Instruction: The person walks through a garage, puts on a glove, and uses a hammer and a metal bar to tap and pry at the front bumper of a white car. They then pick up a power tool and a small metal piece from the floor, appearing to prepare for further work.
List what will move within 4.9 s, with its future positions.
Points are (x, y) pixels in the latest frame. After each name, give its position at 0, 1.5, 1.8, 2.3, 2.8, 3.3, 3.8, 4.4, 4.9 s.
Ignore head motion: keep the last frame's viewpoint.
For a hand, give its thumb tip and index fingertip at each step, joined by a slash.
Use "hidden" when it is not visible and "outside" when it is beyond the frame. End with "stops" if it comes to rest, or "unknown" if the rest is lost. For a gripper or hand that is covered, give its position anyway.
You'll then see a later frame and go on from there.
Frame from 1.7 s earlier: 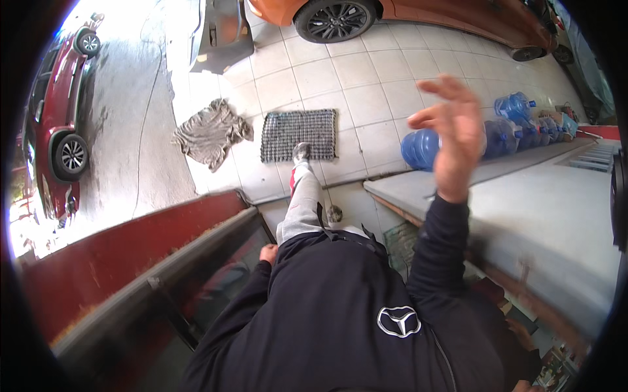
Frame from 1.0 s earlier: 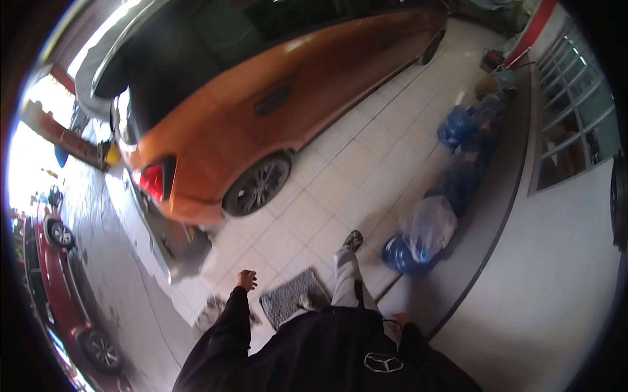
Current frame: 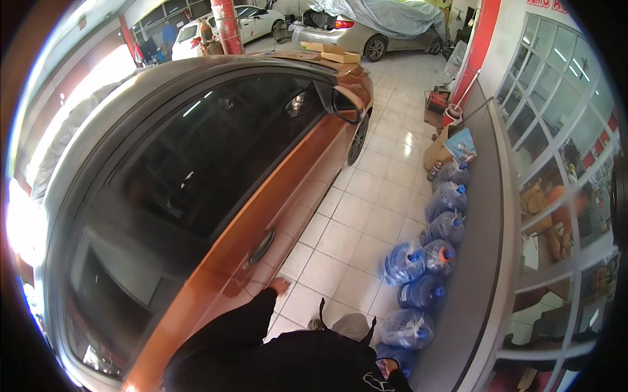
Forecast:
left hand: (293, 294)/(291, 296) (395, 114)/(392, 117) (393, 89)/(392, 93) (369, 56)/(369, 59) (351, 68)/(351, 71) (323, 53)/(324, 55) (312, 35)/(313, 36) (293, 35)/(294, 36) (301, 32)/(301, 33)
right hand: (385, 358)/(380, 362) (444, 30)/(442, 29) (408, 47)/(407, 49) (423, 91)/(424, 95) (366, 54)/(367, 56) (359, 52)/(360, 55) (335, 52)/(336, 53) (320, 43)/(321, 45) (323, 37)/(324, 38)

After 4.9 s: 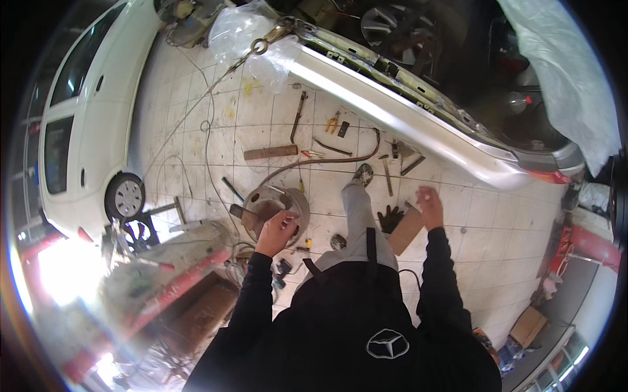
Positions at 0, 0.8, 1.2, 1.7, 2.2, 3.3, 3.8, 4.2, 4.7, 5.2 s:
left hand: (294, 221)/(295, 216) (353, 30)/(353, 35) (359, 41)/(354, 47) (352, 52)/(340, 57) (364, 52)/(350, 60) (338, 39)/(329, 42) (332, 43)/(327, 48) (343, 46)/(328, 39) (332, 45)/(327, 37) (344, 45)/(322, 42)
right hand: (419, 196)/(420, 192) (446, 89)/(452, 91) (453, 94)/(458, 98) (451, 103)/(457, 99) (453, 98)/(465, 99) (443, 97)/(455, 102) (444, 102)/(455, 108) (442, 101)/(450, 101) (386, 140)/(386, 141) (362, 199)/(363, 200)

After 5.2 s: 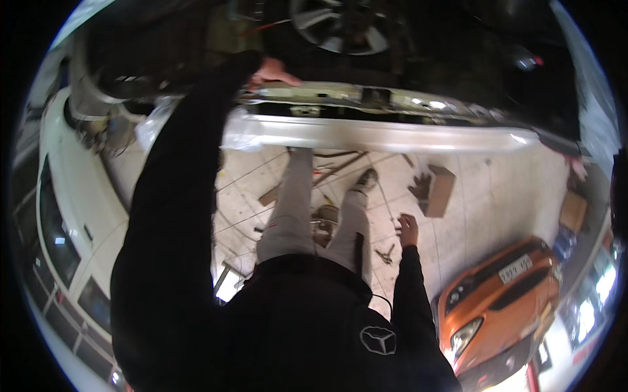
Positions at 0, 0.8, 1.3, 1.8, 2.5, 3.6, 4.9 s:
left hand: (299, 84)/(269, 91) (294, 67)/(282, 73) (210, 137)/(198, 131) (204, 127)/(197, 117) (210, 127)/(202, 110) (196, 111)/(201, 100) (205, 110)/(209, 96)
right hand: (400, 217)/(400, 214) (400, 210)/(399, 208) (396, 142)/(398, 138) (376, 67)/(382, 66) (389, 71)/(403, 73) (371, 66)/(379, 72) (381, 70)/(394, 73)

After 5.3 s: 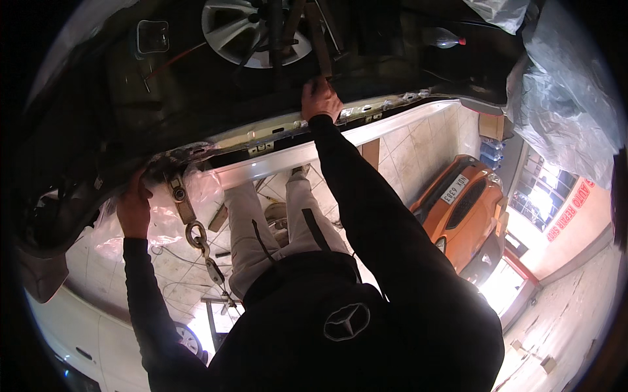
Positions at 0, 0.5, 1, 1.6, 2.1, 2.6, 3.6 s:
left hand: (141, 184)/(143, 167) (138, 206)/(135, 188) (274, 244)/(268, 235) (300, 259)/(297, 256) (317, 250)/(315, 247) (341, 253)/(339, 251) (349, 228)/(342, 226)
right hand: (311, 82)/(317, 83) (310, 82)/(318, 82) (357, 114)/(346, 108) (371, 205)/(370, 203) (356, 200)/(354, 196) (370, 196)/(370, 194) (347, 162)/(347, 158)

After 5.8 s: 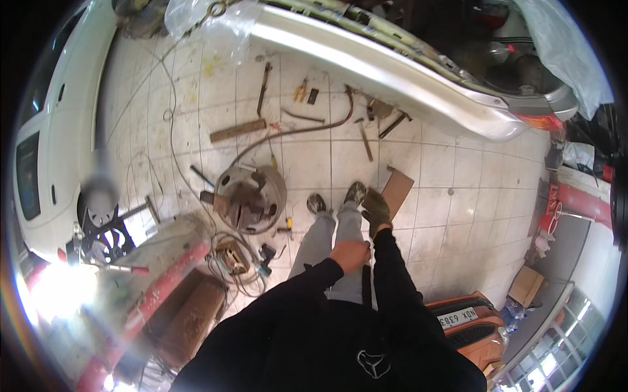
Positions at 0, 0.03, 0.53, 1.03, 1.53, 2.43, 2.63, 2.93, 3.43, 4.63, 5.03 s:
blue-handled hammer: (202, 176) (202, 176) (202, 176) (202, 176) (202, 176) (202, 176) (202, 176) (202, 176) (202, 176) (210, 159) (251, 147)
dark knit work glove: (376, 208) (388, 212) (377, 215) hidden hidden hidden hidden hidden hidden hidden hidden
left hand: (368, 246)/(362, 244) (368, 245)/(363, 242) (369, 224)/(363, 219) (334, 221)/(330, 221) (283, 223)/(279, 224) (318, 217)/(315, 221) (318, 225)/(317, 230) (315, 243)/(316, 246) (231, 220)/(231, 222) (227, 211)/(224, 217) (233, 204)/(229, 209)
right hand: (378, 190)/(368, 187) (372, 194)/(368, 191) (351, 213)/(358, 215) (365, 209)/(375, 216) (353, 176)/(354, 190) (364, 127)/(371, 135) (361, 137)/(370, 143) (333, 143)/(337, 136) (240, 147)/(237, 143) (213, 159)/(209, 154) (261, 156)/(263, 147)

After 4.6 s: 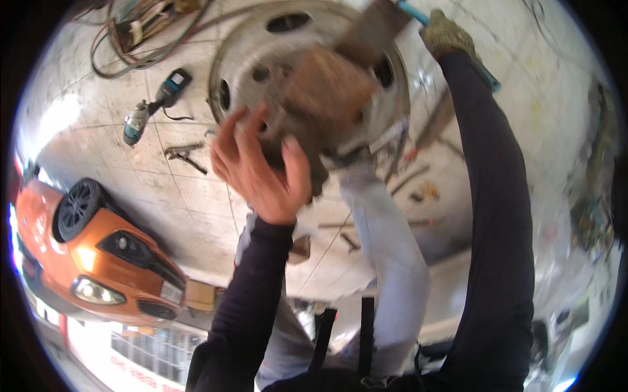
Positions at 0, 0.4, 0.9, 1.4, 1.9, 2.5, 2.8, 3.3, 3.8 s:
blue-handled hammer: (428, 24) (416, 196) (269, 279) (364, 282) (392, 250) (394, 262) (392, 260) (373, 336) outside
flat wooden plank: (436, 120) (436, 120) (436, 120) (436, 120) (436, 120) (436, 120) (456, 110) (431, 250) (459, 371)
hooked metal pry bar: (452, 149) (452, 149) (452, 149) (452, 149) (460, 159) (464, 176) (481, 204) stops
left hand: (287, 141)/(260, 109) (310, 179)/(293, 149) (276, 253)/(273, 254) (359, 278)/(352, 273) (384, 256)/(375, 247) (385, 265)/(376, 258) (383, 260)/(375, 253) (377, 312)/(367, 310) outside
right hand: (422, 26)/(433, 21) (388, 196)/(400, 193) (309, 274)/(311, 267) (417, 197)/(419, 195) (466, 161)/(468, 156) (445, 164)/(449, 165) (418, 122)/(442, 124) (386, 263)/(393, 243) (415, 379)/(422, 359)

